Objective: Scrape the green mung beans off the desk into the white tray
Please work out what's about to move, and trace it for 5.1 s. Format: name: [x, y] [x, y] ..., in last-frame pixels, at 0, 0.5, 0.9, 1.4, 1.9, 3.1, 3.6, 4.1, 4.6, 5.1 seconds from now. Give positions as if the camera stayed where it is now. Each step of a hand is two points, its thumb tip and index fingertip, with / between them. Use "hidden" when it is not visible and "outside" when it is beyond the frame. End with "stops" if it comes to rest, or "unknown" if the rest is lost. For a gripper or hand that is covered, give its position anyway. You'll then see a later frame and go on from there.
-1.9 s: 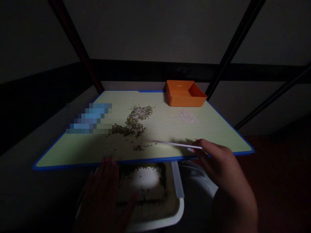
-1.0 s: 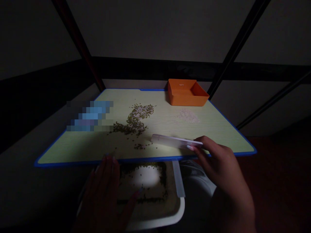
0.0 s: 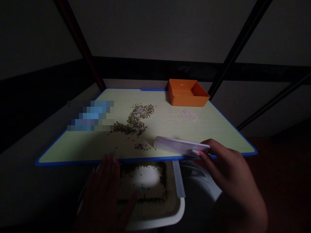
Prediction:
white plastic scraper card: [181, 146] [177, 146] [173, 144] [174, 148] [173, 146] [174, 145] [174, 146] [170, 147] [167, 146] [168, 150]
right hand: [198, 152]/[199, 159] [194, 152]/[195, 159] [189, 150]/[191, 157] [192, 153]/[194, 161] [190, 152]/[192, 160] [190, 150]/[193, 157] [190, 151]/[192, 158] [187, 152]/[190, 160] [184, 151]/[185, 158] [183, 151]/[185, 157]

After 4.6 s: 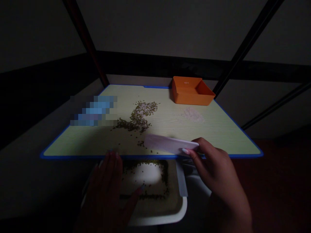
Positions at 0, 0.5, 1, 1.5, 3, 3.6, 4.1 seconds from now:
white plastic scraper card: [171, 144] [171, 148] [173, 144] [173, 144] [171, 159] [177, 159] [160, 173]
right hand: [188, 150]/[190, 157] [188, 149]/[189, 156] [190, 144]/[186, 141] [189, 145]/[184, 136] [198, 171]/[183, 169] [207, 171]/[192, 164] [190, 181]/[176, 176]

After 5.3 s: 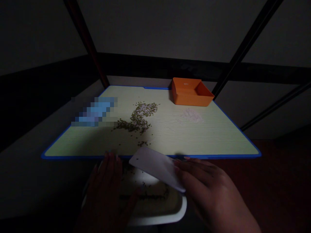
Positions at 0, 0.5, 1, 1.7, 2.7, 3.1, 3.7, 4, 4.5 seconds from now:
white plastic scraper card: [158, 168] [166, 155] [176, 142] [181, 140] [179, 141] [160, 151] [177, 134] [167, 131] [167, 138]
right hand: [187, 173]/[174, 176] [193, 165]/[180, 165] [196, 157]/[193, 163] [197, 155]/[196, 163] [197, 156]/[197, 165] [184, 163]/[177, 168] [193, 146]/[188, 151] [185, 142]/[179, 145] [187, 143]/[177, 143]

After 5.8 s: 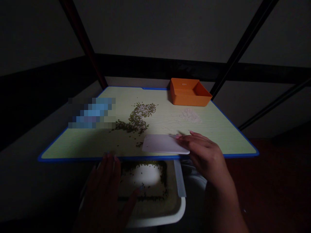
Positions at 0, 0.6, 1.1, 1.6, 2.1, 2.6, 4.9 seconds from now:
white plastic scraper card: [166, 144] [175, 147] [168, 149] [179, 151] [177, 136] [173, 142] [127, 164]
right hand: [187, 146]/[176, 147] [195, 150]/[186, 150] [190, 150]/[179, 152] [202, 154]/[191, 154] [190, 138]/[189, 133] [187, 141]/[184, 131] [156, 176]/[145, 176]

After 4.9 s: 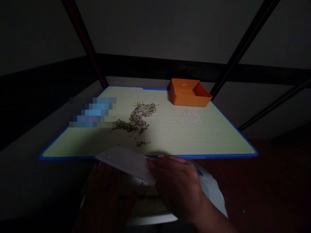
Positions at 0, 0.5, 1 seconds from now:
white plastic scraper card: [127, 162] [121, 161] [130, 151]
right hand: [156, 174]/[145, 174] [135, 172]/[134, 177] [151, 164]/[141, 165]

